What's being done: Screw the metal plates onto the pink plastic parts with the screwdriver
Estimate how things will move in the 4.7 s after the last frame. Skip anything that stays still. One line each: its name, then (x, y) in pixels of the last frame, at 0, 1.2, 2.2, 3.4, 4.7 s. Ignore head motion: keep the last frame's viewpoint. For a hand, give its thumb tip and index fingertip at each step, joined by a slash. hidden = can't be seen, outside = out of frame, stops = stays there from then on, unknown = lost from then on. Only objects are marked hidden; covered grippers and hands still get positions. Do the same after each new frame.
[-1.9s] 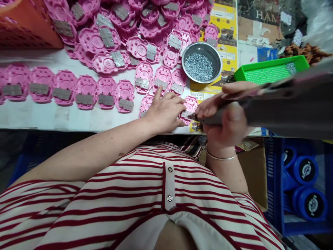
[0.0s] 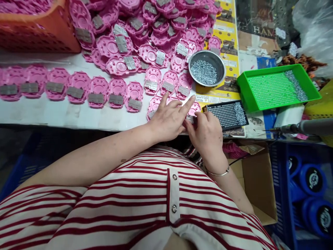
grey electric screwdriver: (310, 127) (301, 130) (319, 129) stops
pink plastic part: (193, 112) (193, 115) (206, 110) (203, 111) (199, 115)
small metal plate: (190, 119) (193, 121) (203, 121) (199, 120) (200, 119)
left hand: (187, 125)/(194, 96) (193, 130)/(198, 109) (197, 128)/(210, 94) (195, 119)/(200, 84) (190, 114)/(192, 89)
right hand: (186, 120)/(194, 116) (327, 133)/(319, 102) (220, 141)/(251, 122) (196, 123)/(194, 118) (202, 120)/(195, 118)

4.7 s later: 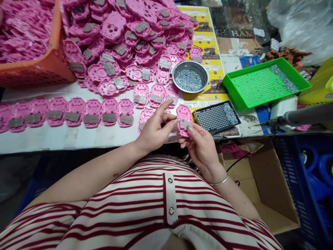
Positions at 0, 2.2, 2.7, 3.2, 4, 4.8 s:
grey electric screwdriver: (307, 115) hidden hidden (265, 116) (251, 107) (251, 102)
small metal plate: (185, 125) (179, 128) (180, 130) (182, 128) stops
left hand: (177, 121)/(175, 98) (170, 124)/(171, 107) (183, 137)/(184, 116) (187, 140)/(183, 120) (186, 135)/(184, 122) (184, 135)/(183, 124)

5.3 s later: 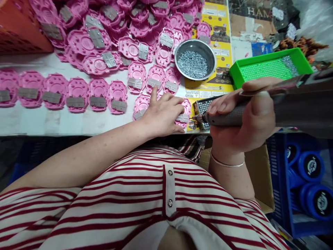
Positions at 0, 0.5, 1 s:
grey electric screwdriver: (271, 110) (276, 118) (296, 127)
left hand: (184, 128)/(183, 115) (188, 123)/(188, 116) (193, 115)/(193, 117)
right hand: (259, 87)/(240, 90) (280, 94)/(266, 91) (326, 104)/(312, 102)

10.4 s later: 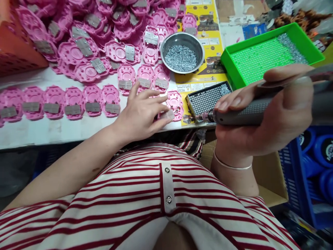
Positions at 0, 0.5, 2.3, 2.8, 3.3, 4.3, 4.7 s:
grey electric screwdriver: (265, 108) (270, 109) (280, 104) stops
small metal plate: (169, 115) (171, 122) (166, 124) stops
left hand: (171, 115)/(169, 112) (171, 122)/(171, 120) (169, 124)/(168, 118) (173, 126)/(172, 114) stops

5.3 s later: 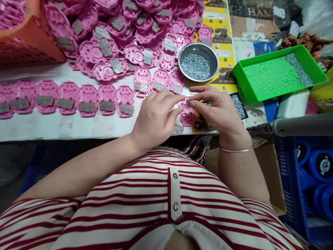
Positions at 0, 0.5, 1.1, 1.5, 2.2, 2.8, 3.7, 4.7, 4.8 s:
left hand: (182, 109)/(187, 101) (186, 105)/(190, 103) (196, 102)/(194, 105) (194, 97)/(190, 104) (188, 109)/(184, 117) (184, 104)/(182, 112) (182, 124)/(181, 122) (177, 111)/(183, 110) (178, 111)/(183, 110)
right hand: (188, 101)/(185, 101) (187, 105)/(186, 110) (189, 113)/(188, 109) (190, 107)/(188, 103) (188, 122)/(182, 114) (192, 114)/(190, 111) (188, 114)/(186, 113) stops

